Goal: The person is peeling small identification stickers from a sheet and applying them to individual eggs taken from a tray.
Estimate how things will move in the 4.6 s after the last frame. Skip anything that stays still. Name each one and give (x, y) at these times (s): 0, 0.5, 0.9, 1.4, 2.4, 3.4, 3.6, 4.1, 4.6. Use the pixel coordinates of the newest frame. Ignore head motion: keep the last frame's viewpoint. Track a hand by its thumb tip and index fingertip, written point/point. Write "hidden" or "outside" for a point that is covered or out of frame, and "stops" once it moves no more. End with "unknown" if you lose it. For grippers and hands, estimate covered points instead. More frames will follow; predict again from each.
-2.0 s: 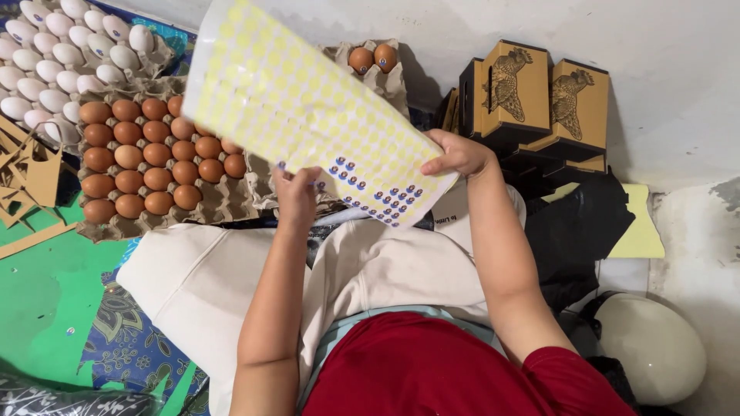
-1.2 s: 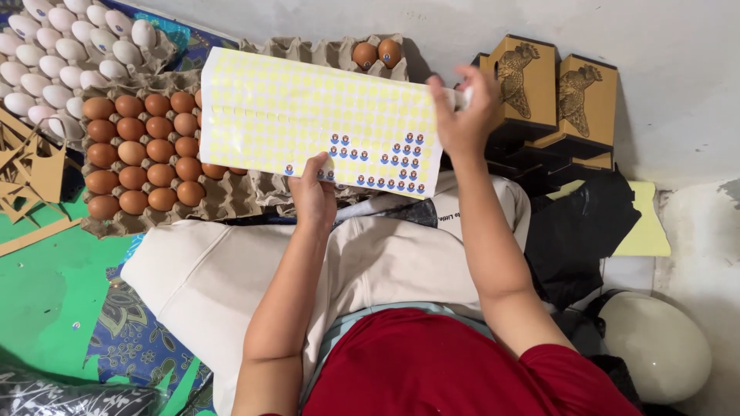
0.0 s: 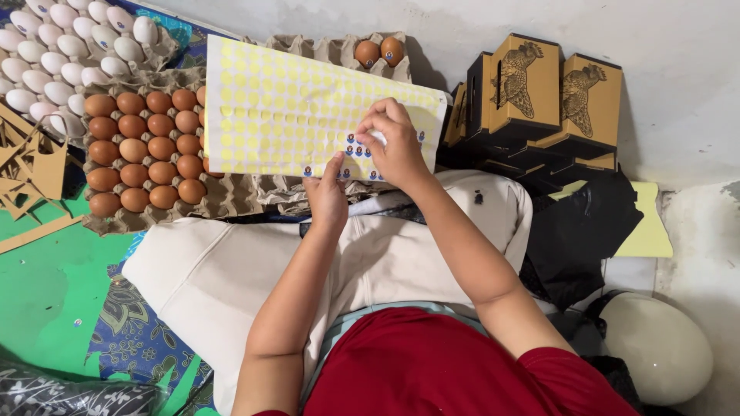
yellow sticker sheet: (324, 113) (321, 116) (353, 121) (374, 191) stops
brown egg: (237, 162) (237, 162) (237, 162) (237, 162) (233, 164) (363, 159) (363, 159) (359, 158) (372, 164)
crumpled white tissue: (377, 138) (380, 128) hidden hidden (342, 159) (378, 150) (366, 156) (369, 154) (384, 149)
left hand: (340, 154)/(333, 159) (339, 156)/(335, 159) (364, 175)/(362, 159) (203, 156)/(204, 149) (241, 176)/(228, 156) (352, 154)/(367, 137) (362, 157)/(372, 143) (358, 159)/(366, 140) (370, 165)/(374, 146)
right hand: (357, 133)/(359, 136) (364, 118)/(365, 133) (438, 76)/(433, 83) (383, 132)/(390, 131) (343, 145)/(347, 150) (391, 123)/(391, 127) (374, 139)/(374, 144) (395, 141)/(391, 154) (395, 125)/(391, 135)

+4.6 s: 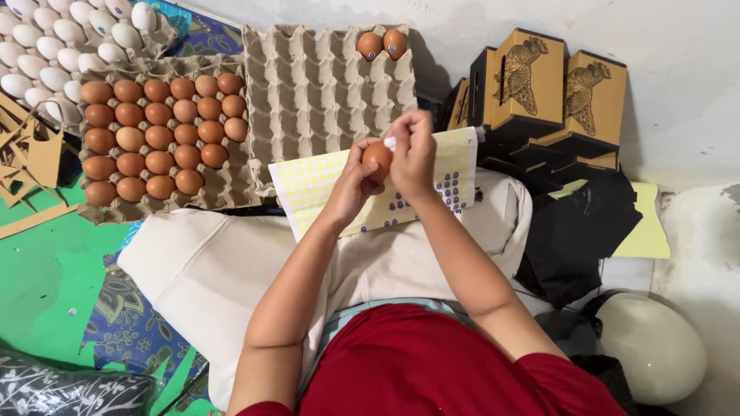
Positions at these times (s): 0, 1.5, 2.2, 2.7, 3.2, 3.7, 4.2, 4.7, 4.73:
brown egg: (376, 158) (366, 151) (370, 155) (368, 155) (365, 153) (361, 151) (356, 153) (360, 148) (360, 148)
crumpled white tissue: (390, 143) (405, 166) (398, 154) (392, 145) (401, 149) (409, 153) (403, 153) (397, 153) (397, 153)
small blue sticker: hidden (380, 144) (374, 159) (371, 158) (368, 156) (361, 153) (352, 156) (361, 149) (360, 149)
left hand: (374, 159)/(379, 139) (361, 158)/(367, 128) (372, 162)/(374, 135) (374, 160)/(374, 135) (370, 159)/(372, 134) (362, 160)/(364, 131) (333, 138)/(359, 133) (350, 152)/(359, 124) (349, 152)/(358, 124)
right hand: (401, 119)/(397, 129) (383, 139)/(387, 143) (380, 154)/(383, 155) (378, 154)/(382, 155) (374, 155)/(376, 146) (408, 115)/(398, 116) (380, 134)/(377, 126) (363, 147)/(366, 128) (361, 152)/(366, 128)

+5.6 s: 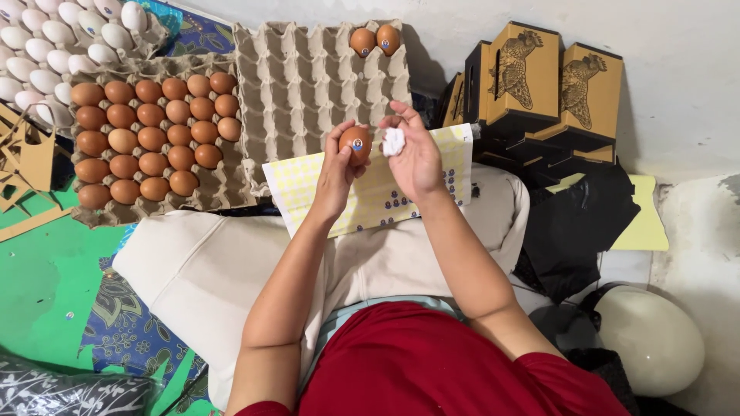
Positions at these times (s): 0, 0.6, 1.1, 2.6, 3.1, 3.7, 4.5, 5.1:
crumpled white tissue: (393, 142) (357, 144) (363, 147) (377, 126) (374, 130) (364, 147) (374, 130) (365, 150)
small blue sticker: (357, 146) hidden hidden (364, 145) (361, 146) (366, 150) (372, 155) (374, 158)
left hand: (344, 145)/(352, 122) (347, 149)/(355, 123) (347, 149)/(354, 122) (352, 147)/(356, 118) (350, 149)/(353, 120) (347, 154)/(352, 125) (358, 158)/(363, 129) (354, 154)/(361, 127)
right hand: (403, 120)/(393, 103) (351, 147)/(348, 136) (358, 145)/(353, 144) (382, 112)/(373, 117) (379, 113)/(369, 121) (365, 131)/(360, 134) (384, 114)/(375, 122) (370, 133)/(363, 140)

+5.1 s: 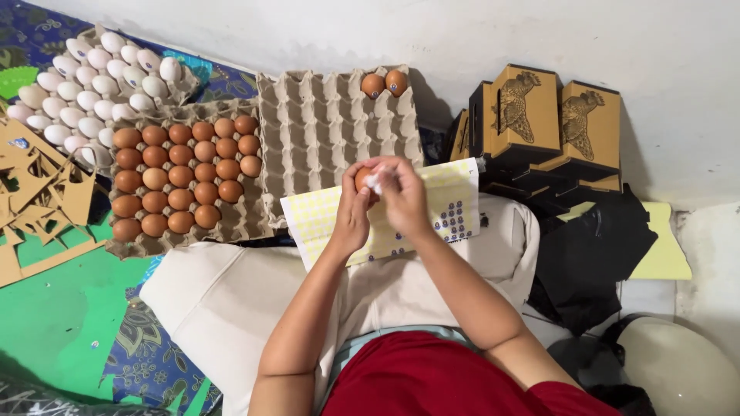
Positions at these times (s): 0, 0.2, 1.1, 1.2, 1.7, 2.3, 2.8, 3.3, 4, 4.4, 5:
brown egg: (367, 183) (375, 185) (376, 184) (373, 183) (366, 178) (363, 175) (362, 168) (365, 81) (347, 83) stops
crumpled white tissue: (373, 181) (379, 169) (383, 165) (378, 178) (369, 181) (393, 162) hidden hidden hidden hidden hidden
small blue sticker: (382, 188) (383, 188) (383, 186) (381, 185) (372, 181) (362, 176) hidden hidden (353, 87) stops
left hand: (363, 185)/(370, 159) (369, 189)/(374, 163) (370, 187)/(377, 164) (369, 184)/(376, 160) (359, 182)/(368, 155) (351, 182)/(361, 153) (369, 184)/(353, 150) (323, 185)/(307, 178) stops
right hand: (377, 165)/(372, 171) (383, 157)/(378, 162) (390, 150)/(381, 158) (380, 160)/(374, 166) (365, 176)/(363, 168) (397, 147)/(389, 138) (352, 180)/(366, 155) (360, 86)/(376, 72) (339, 91)/(352, 69) (344, 94)/(347, 71) (349, 100)/(347, 72)

